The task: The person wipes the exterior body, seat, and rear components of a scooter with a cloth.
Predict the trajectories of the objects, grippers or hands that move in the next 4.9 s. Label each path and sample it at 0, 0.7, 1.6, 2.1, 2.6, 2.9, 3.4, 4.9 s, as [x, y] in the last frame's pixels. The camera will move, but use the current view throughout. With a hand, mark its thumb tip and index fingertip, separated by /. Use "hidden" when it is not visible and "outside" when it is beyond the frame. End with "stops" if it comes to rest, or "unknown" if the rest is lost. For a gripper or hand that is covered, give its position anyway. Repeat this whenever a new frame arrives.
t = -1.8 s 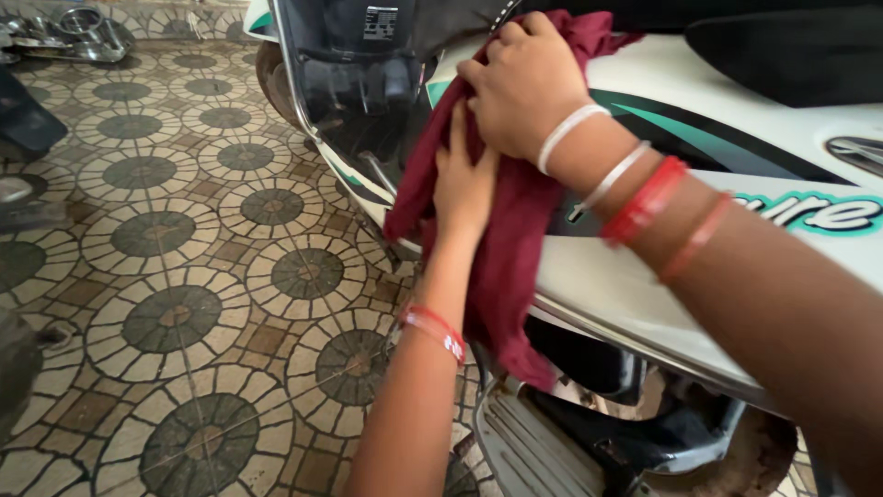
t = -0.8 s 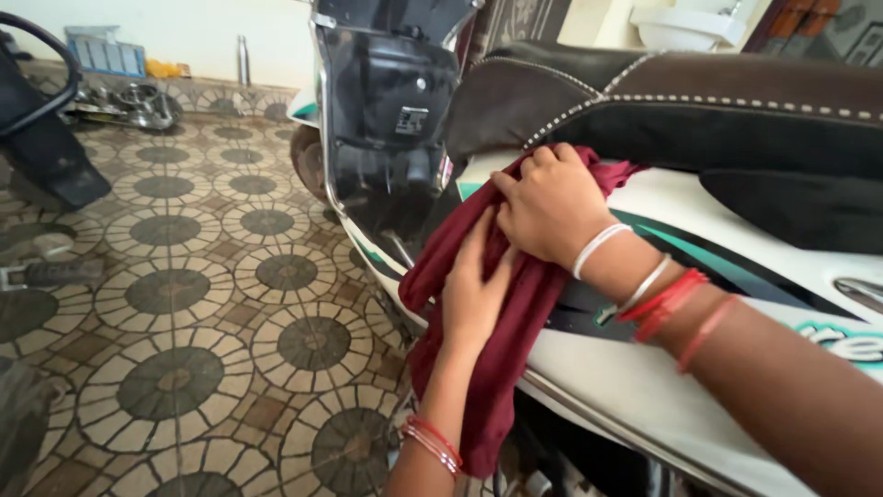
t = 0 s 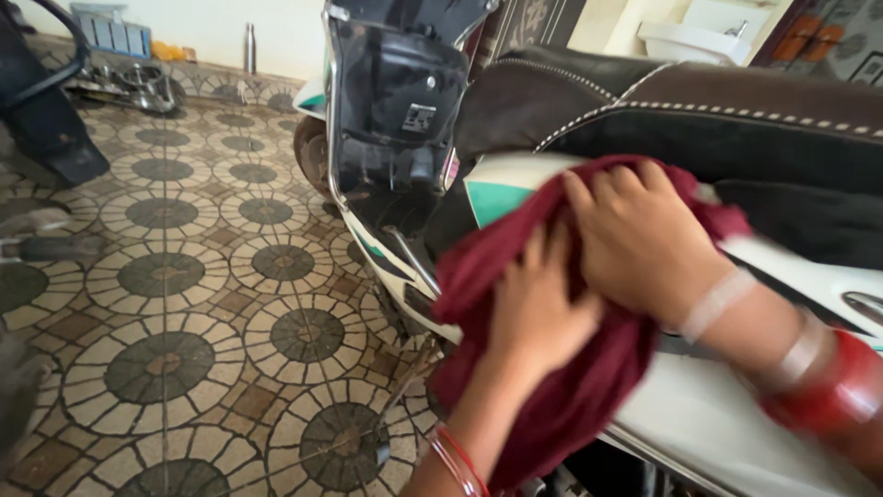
maroon cloth: [559, 304] [578, 290] [578, 289] [522, 275] [582, 292] [609, 316] [548, 282] [669, 441]
left hand: [602, 290]/[560, 214] [629, 306]/[583, 219] [614, 300]/[567, 217] [542, 250]/[505, 195] [620, 303]/[569, 223] [642, 320]/[602, 229] [577, 286]/[534, 222] outside/[676, 463]
right hand: [592, 234]/[580, 176] [622, 249]/[610, 179] [609, 257]/[593, 187] [524, 205]/[517, 163] [606, 251]/[591, 188] [622, 255]/[618, 188] [562, 248]/[543, 197] outside/[693, 418]

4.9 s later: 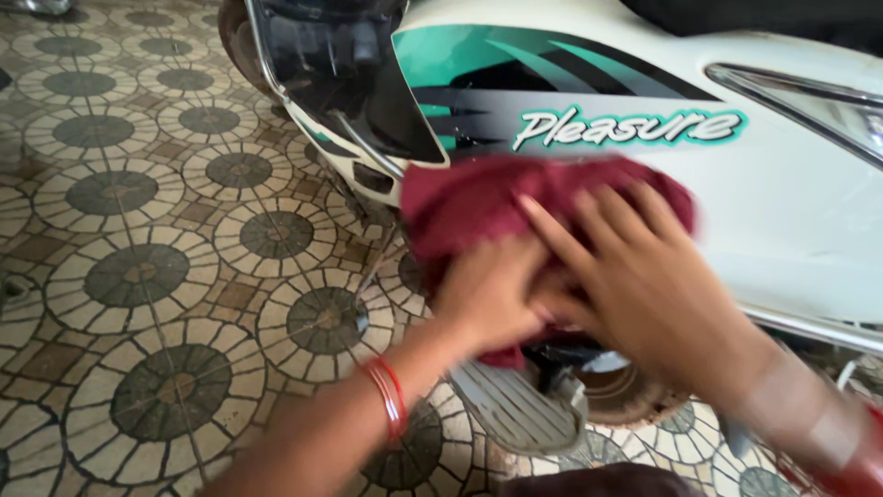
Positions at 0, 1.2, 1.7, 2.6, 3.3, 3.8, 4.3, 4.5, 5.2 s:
maroon cloth: [531, 228] [445, 255] [456, 265] [370, 209] [428, 247] [391, 207] [407, 234] [445, 249] [377, 187]
left hand: [564, 290]/[547, 251] [499, 287]/[495, 290] [510, 291]/[512, 292] [398, 203]/[422, 207] [473, 263]/[482, 265] [454, 239]/[446, 211] [466, 237]/[467, 239] [491, 256]/[496, 269] [421, 184]/[427, 191]
right hand: [544, 299]/[537, 197] [452, 340]/[455, 256] [460, 379]/[470, 270] [360, 248]/[370, 206] [408, 344]/[398, 264] [363, 268]/[372, 220] [394, 298]/[392, 240] [436, 353]/[424, 270] [355, 247]/[365, 204]

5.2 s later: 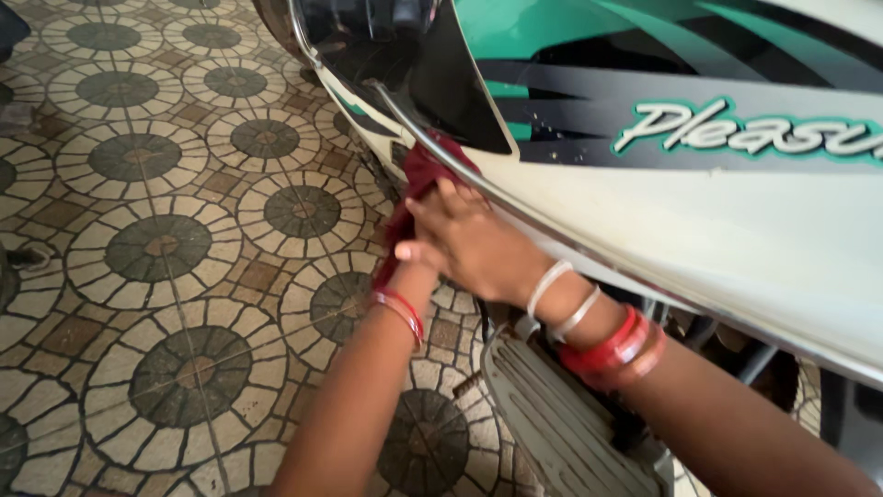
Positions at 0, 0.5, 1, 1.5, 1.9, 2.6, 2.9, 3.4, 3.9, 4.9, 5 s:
maroon cloth: [428, 179] [466, 228] [477, 215] [439, 195] [506, 236] [376, 240] [511, 235] [537, 232] [732, 183] [660, 170] [648, 157]
left hand: [475, 175]/[479, 184] [519, 238]/[524, 240] [517, 264]/[523, 264] [472, 212]/[481, 210] [545, 267]/[554, 263] [380, 179]/[399, 167] [569, 277]/[567, 237] [592, 216]/[585, 176] [778, 213]/[746, 186] [619, 186]/[613, 144] [615, 189]/[615, 141]
right hand: [406, 256]/[415, 201] [480, 370]/[458, 283] [480, 342]/[468, 261] [438, 292]/[432, 224] [524, 375]/[498, 287] [433, 423]/[406, 307] [537, 365]/[537, 296] [577, 434]/[568, 387] [662, 386]/[752, 263] [684, 226]/[710, 148] [668, 218]/[696, 138]

